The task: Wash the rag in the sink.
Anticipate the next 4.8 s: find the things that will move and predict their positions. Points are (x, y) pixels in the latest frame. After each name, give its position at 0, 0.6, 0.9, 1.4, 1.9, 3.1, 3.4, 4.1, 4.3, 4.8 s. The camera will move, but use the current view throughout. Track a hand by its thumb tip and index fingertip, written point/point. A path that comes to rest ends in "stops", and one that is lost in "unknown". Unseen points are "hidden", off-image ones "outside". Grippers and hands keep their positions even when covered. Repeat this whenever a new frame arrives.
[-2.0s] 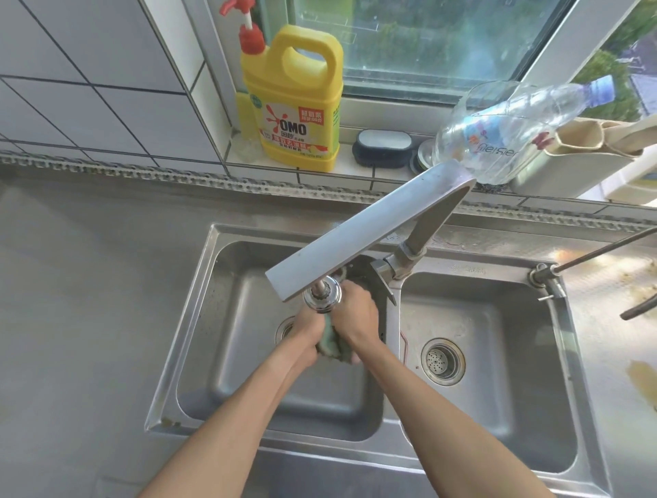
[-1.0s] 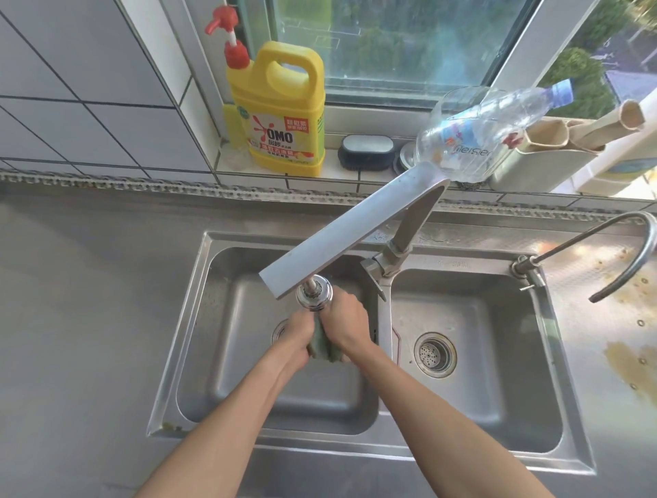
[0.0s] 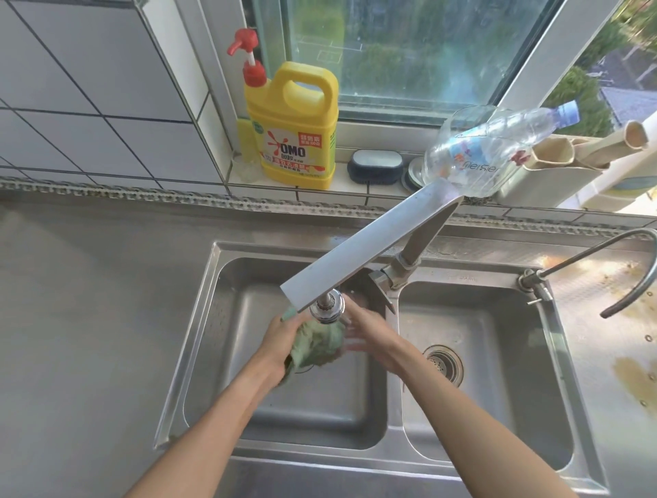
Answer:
green and pink rag: (313, 343) (312, 340) (325, 341) (311, 336) (331, 355) hidden hidden (319, 340) (320, 338) (329, 335)
left hand: (316, 312)/(324, 309) (299, 321)/(306, 311) (305, 322)/(309, 329) (319, 299)/(319, 305) (325, 305)/(323, 307) (318, 306)/(317, 303) (321, 304)/(322, 305) (302, 299)/(318, 316) (289, 313)/(302, 331) (335, 345)/(332, 322)
right hand: (339, 297)/(329, 314) (319, 321)/(316, 324) (332, 312)/(334, 328) (313, 312)/(310, 310) (326, 307)/(327, 315) (321, 309)/(322, 316) (325, 305)/(326, 315) (332, 283)/(343, 305) (323, 302)/(321, 313) (308, 311)/(312, 311)

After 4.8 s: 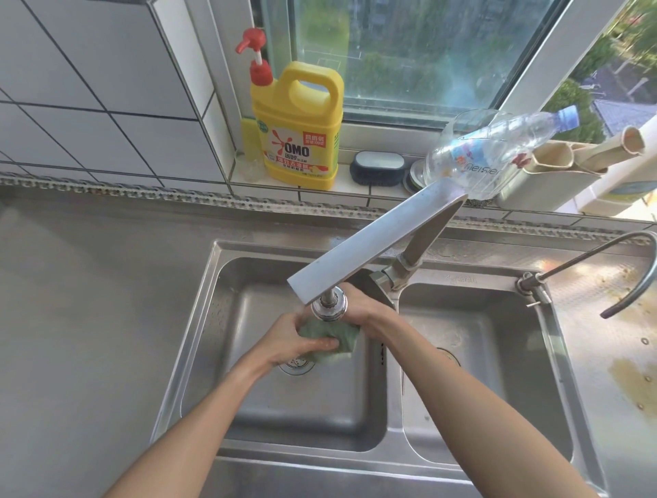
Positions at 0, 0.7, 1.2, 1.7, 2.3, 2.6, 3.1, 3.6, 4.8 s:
green and pink rag: (331, 335) (320, 335) (314, 338) (324, 342) (337, 348) (335, 349) (333, 349) (331, 350) (332, 326)
left hand: (336, 344)/(334, 321) (307, 314)/(310, 297) (289, 339)/(298, 335) (322, 305)/(325, 315) (337, 315)/(338, 319) (335, 313)/(337, 319) (323, 304)/(322, 310) (326, 308)/(326, 310) (341, 348)/(334, 313)
right hand: (310, 311)/(313, 310) (340, 323)/(328, 328) (343, 329)/(361, 340) (314, 316)/(319, 329) (335, 298)/(338, 314) (336, 295)/(339, 315) (319, 314)/(324, 323) (332, 306)/(335, 321) (320, 292)/(316, 304)

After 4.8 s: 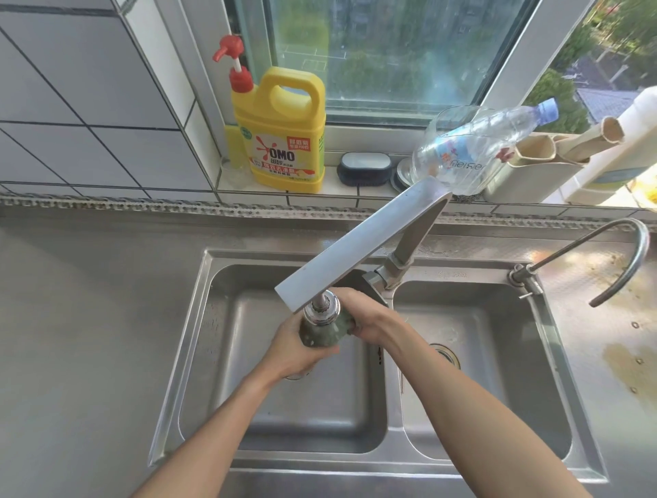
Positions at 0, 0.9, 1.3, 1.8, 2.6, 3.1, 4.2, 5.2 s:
green and pink rag: (326, 330) (327, 349) (311, 373) (280, 351) (287, 361) (246, 375) hidden (254, 362)
left hand: (337, 351)/(328, 316) (303, 326)/(331, 323) (304, 335)/(314, 343) (294, 341)/(285, 343) (287, 346)/(296, 357) (235, 321)/(266, 311) (265, 346)/(269, 347) (243, 305)/(261, 323)
right hand: (312, 297)/(309, 309) (394, 299)/(401, 333) (315, 331)/(277, 367) (281, 389)/(282, 386) (279, 381)/(309, 358) (245, 355)/(221, 399) (281, 384)/(278, 379) (232, 393)/(259, 381)

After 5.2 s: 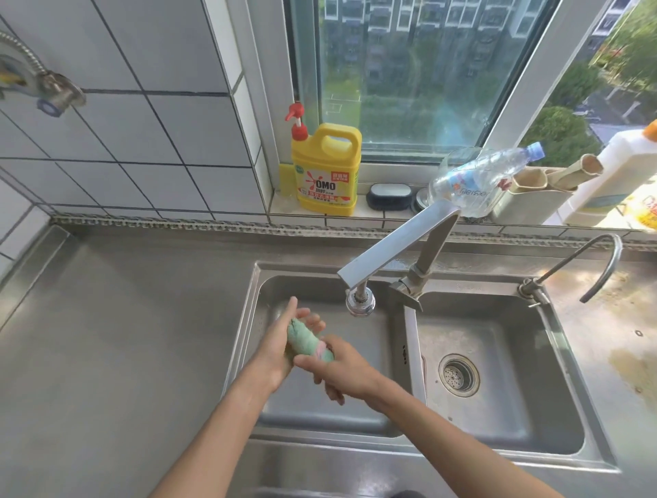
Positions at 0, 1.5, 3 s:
green and pink rag: (307, 342) (310, 363) (409, 235)
left hand: (298, 298)/(310, 315) (302, 369)/(294, 328) (368, 227)/(380, 204)
right hand: (295, 360)/(311, 357) (313, 321)/(301, 329) (450, 211)/(454, 195)

